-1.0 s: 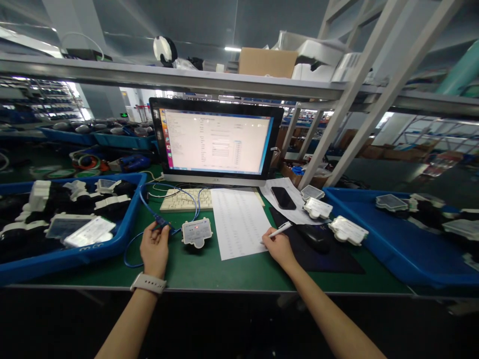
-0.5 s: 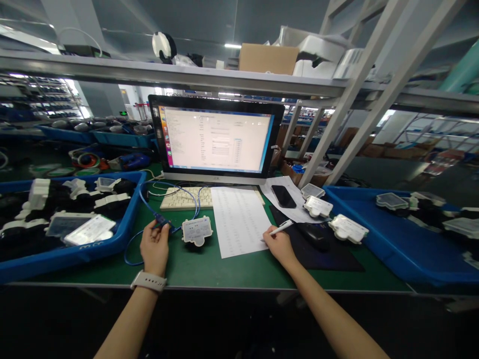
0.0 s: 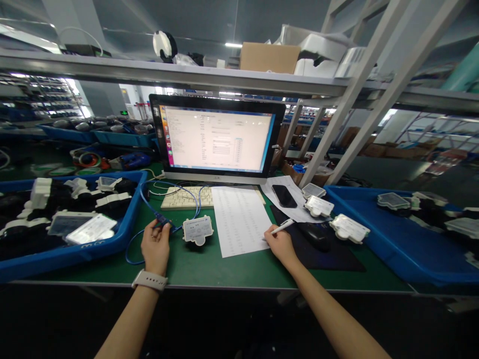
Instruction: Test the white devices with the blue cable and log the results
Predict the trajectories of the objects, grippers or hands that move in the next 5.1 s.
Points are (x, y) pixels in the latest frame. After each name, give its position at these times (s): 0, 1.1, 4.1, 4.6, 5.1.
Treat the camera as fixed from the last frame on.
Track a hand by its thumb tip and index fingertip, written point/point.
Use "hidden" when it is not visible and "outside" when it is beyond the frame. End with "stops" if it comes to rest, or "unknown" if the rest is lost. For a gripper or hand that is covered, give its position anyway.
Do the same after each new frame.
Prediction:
white device with clear lid and black base: hidden hidden (474, 224) (467, 218) (371, 201)
blue cable with connector: (161, 219) (164, 231) stops
white pen: (280, 228) (284, 233) (288, 235) stops
left hand: (169, 224)/(161, 219) (185, 230)/(173, 214) unknown
right hand: (267, 233)/(269, 238) (287, 225)/(296, 243) (471, 228)/outside (456, 217)/outside (358, 219)/(366, 199)

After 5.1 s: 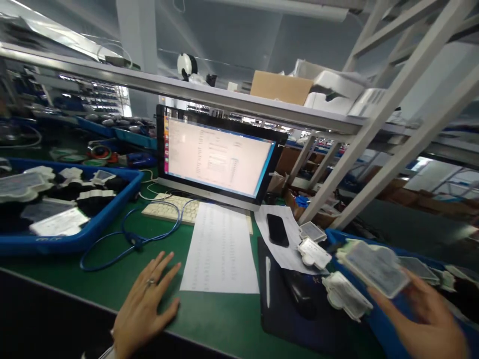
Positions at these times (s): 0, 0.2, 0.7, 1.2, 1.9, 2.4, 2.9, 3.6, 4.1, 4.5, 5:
white device with clear lid and black base: (373, 269) (248, 279) (155, 274) (156, 258) (166, 251) stops
left hand: (175, 294)/(181, 265) (179, 301)/(181, 260) (149, 296)/(147, 268) (153, 280)/(140, 288) (158, 271)/(163, 256) stops
right hand: (352, 289)/(367, 264) (261, 298)/(263, 264) (173, 276)/(169, 244) (205, 294)/(208, 270) (220, 308)/(223, 289) (210, 315)/(216, 335) (208, 317)/(217, 337) stops

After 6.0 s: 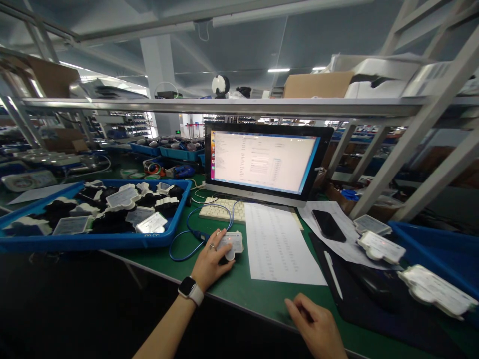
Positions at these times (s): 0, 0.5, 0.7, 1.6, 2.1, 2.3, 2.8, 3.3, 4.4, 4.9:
blue cable with connector: (198, 235) (198, 235) (198, 235) (198, 235) (196, 229) (200, 227) (218, 227) (222, 230) (223, 231) (220, 236)
right hand: (285, 303)/(296, 321) (285, 302)/(296, 320) (286, 302)/(296, 321) (285, 301)/(296, 320) (284, 301)/(295, 320) (285, 300)/(295, 319) (285, 300)/(294, 318) (285, 299)/(295, 318) (285, 299)/(296, 319) (308, 295)/(311, 309)

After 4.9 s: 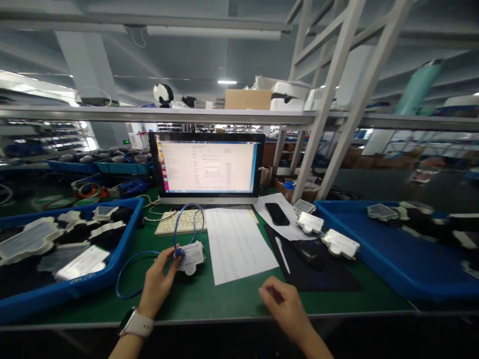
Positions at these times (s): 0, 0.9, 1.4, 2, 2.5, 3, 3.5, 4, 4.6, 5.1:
blue cable with connector: (178, 252) (179, 253) (179, 253) (178, 253) (179, 254) (179, 253) (180, 254) (179, 253) (180, 253) (150, 246)
left hand: (181, 259)/(179, 248) (180, 261)/(181, 249) (180, 261)/(181, 249) (179, 260)/(181, 248) (179, 260)/(181, 249) (179, 260)/(181, 249) (179, 261)/(181, 249) (179, 261)/(181, 249) (179, 260)/(181, 249) (162, 248)/(156, 246)
right hand: (263, 282)/(268, 295) (300, 255)/(298, 243) (300, 255)/(298, 242) (300, 256)/(298, 242) (301, 255)/(298, 242) (300, 255)/(298, 242) (301, 256)/(298, 242) (300, 256)/(298, 242) (300, 255)/(299, 242) (301, 254)/(302, 239)

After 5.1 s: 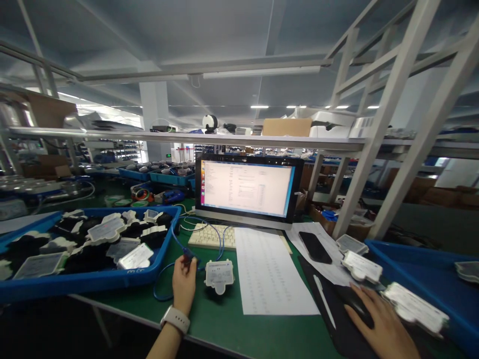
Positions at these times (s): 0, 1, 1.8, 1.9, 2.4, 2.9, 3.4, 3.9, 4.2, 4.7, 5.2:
white pen: (324, 300) (338, 287) (323, 330) stops
right hand: (350, 305)/(350, 285) (314, 289)/(311, 291) (300, 301)/(293, 298) (299, 300)/(293, 298) (300, 300)/(294, 298) (300, 301)/(294, 297) (300, 300)/(293, 297) (300, 300)/(294, 298) (300, 300)/(294, 297) (301, 301)/(293, 297) (304, 303)/(293, 298)

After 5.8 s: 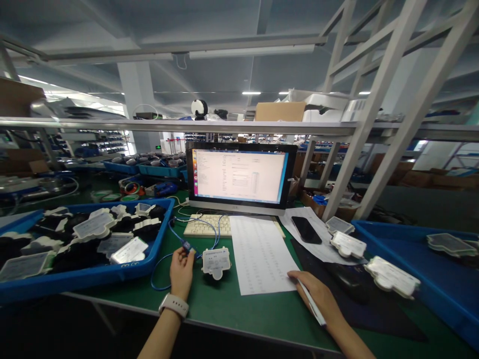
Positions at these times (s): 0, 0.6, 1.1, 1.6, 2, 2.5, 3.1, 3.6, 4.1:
white pen: (311, 302) (306, 273) (300, 273) (296, 276) (297, 275) (297, 275) (298, 274) (292, 308) (291, 309)
right hand: (298, 281)/(287, 276) (283, 270)/(281, 272) (283, 276)/(287, 283) (280, 278)/(286, 286) (281, 277)/(287, 286) (282, 277)/(288, 285) (283, 276)/(289, 284) (279, 307)/(271, 287) (278, 309)/(269, 287)

